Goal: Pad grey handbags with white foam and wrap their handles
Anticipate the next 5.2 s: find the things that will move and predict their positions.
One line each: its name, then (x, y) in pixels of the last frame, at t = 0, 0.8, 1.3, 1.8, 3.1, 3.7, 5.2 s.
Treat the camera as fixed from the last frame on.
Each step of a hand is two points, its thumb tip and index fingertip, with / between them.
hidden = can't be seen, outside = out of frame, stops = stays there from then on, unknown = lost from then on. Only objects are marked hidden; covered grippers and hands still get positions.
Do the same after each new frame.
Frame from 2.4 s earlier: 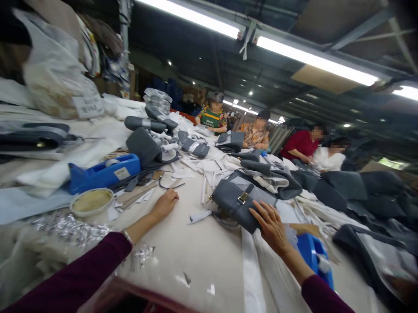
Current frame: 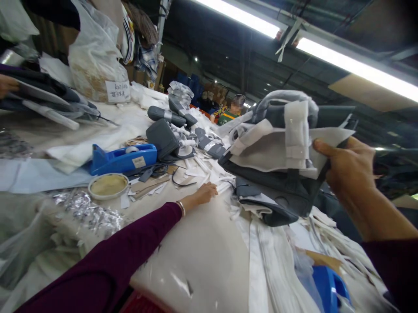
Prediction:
grey handbag with wrapped handles: (281, 161) outside (199, 289) (200, 275) (204, 283) (201, 283) (177, 277)
left hand: (218, 194)/(219, 195) (152, 259)/(163, 260) (163, 226)/(167, 218) (188, 211)/(187, 209) (175, 270)/(181, 227) (179, 261)/(176, 241) (165, 256)/(168, 256)

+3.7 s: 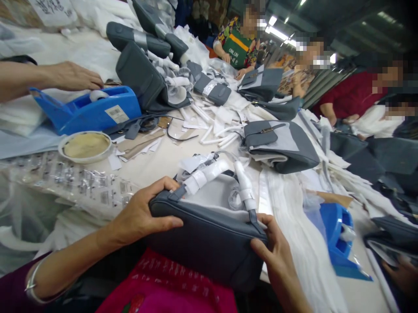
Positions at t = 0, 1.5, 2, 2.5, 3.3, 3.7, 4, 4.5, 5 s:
grey handbag with wrapped handles: (209, 235) (184, 231) (181, 233) (194, 237) (208, 213) (213, 208) (216, 206) stops
left hand: (181, 219)/(176, 198) (167, 213)/(171, 211) (169, 203)/(174, 193) (147, 223)/(168, 207) (178, 183)/(172, 176) (185, 186)/(175, 181) (184, 181)/(179, 174) (185, 180)/(182, 165) (182, 184)/(177, 173)

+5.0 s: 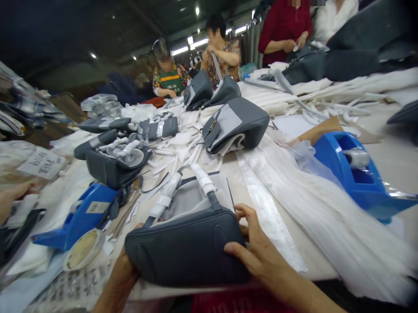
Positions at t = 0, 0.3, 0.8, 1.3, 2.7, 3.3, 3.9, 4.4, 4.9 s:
grey handbag with wrapped handles: (186, 239) (184, 251) (185, 254) (187, 252) (199, 246) (185, 246) (192, 210) (192, 243) (185, 248)
left hand: (148, 238)/(147, 228) (117, 253)/(145, 229) (146, 239)/(153, 232) (159, 230)/(157, 221) (156, 202)/(163, 204) (184, 232)/(187, 214) (213, 206)/(209, 206) (199, 232)/(199, 212) (189, 235)/(194, 216)
right hand: (232, 244)/(234, 211) (215, 248)/(226, 194) (207, 232)/(219, 203) (207, 216)/(224, 200) (209, 196)/(220, 188) (199, 220)/(194, 216) (156, 157)/(156, 159) (158, 160)/(161, 154) (279, 193)/(280, 183)

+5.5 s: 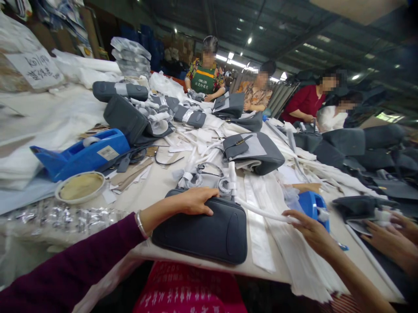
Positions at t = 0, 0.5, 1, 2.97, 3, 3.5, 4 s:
white foam stick: (265, 213) (258, 203) (238, 201) hidden hidden hidden hidden
left hand: (211, 216)/(219, 202) (211, 216)/(220, 201) (212, 217)/(218, 202) (213, 174)/(215, 176) stops
right hand: (293, 224)/(285, 217) (265, 205)/(258, 203) (236, 210)/(237, 198) (297, 251)/(291, 260) (291, 238)/(289, 250) (286, 205)/(291, 210) (287, 200)/(294, 204)

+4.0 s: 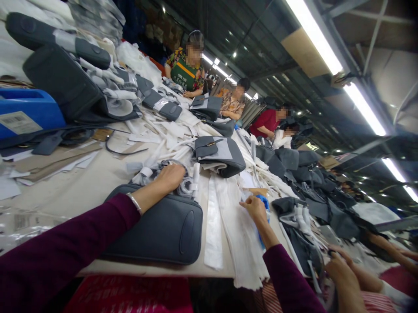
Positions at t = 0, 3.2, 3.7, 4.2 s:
grey handbag with wrapped handles: (157, 226) (168, 199) (171, 221) (166, 225)
left hand: (177, 173)/(180, 175) (163, 160)/(162, 159) (170, 158)/(173, 154) (174, 165)/(178, 160)

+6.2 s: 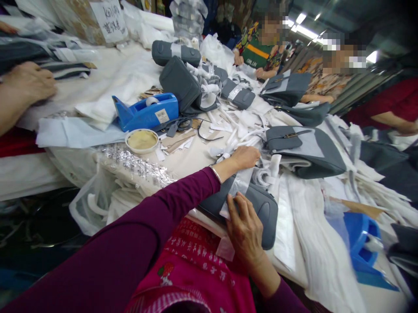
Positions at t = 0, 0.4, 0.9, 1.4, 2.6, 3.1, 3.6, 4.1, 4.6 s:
left hand: (259, 158)/(255, 158) (231, 203)/(246, 209) (227, 216)/(242, 211) (227, 215)/(241, 209) (215, 217)/(229, 214) (216, 210)/(239, 215) (214, 205)/(235, 211) (214, 205)/(235, 211) (217, 214)/(237, 216)
right hand: (231, 213)/(228, 198) (228, 234)/(230, 214) (230, 252)/(221, 246) (217, 255)/(203, 248) (235, 201)/(236, 205) (411, 270)/(398, 256) (394, 263)/(394, 261) (385, 295)/(374, 294) unknown

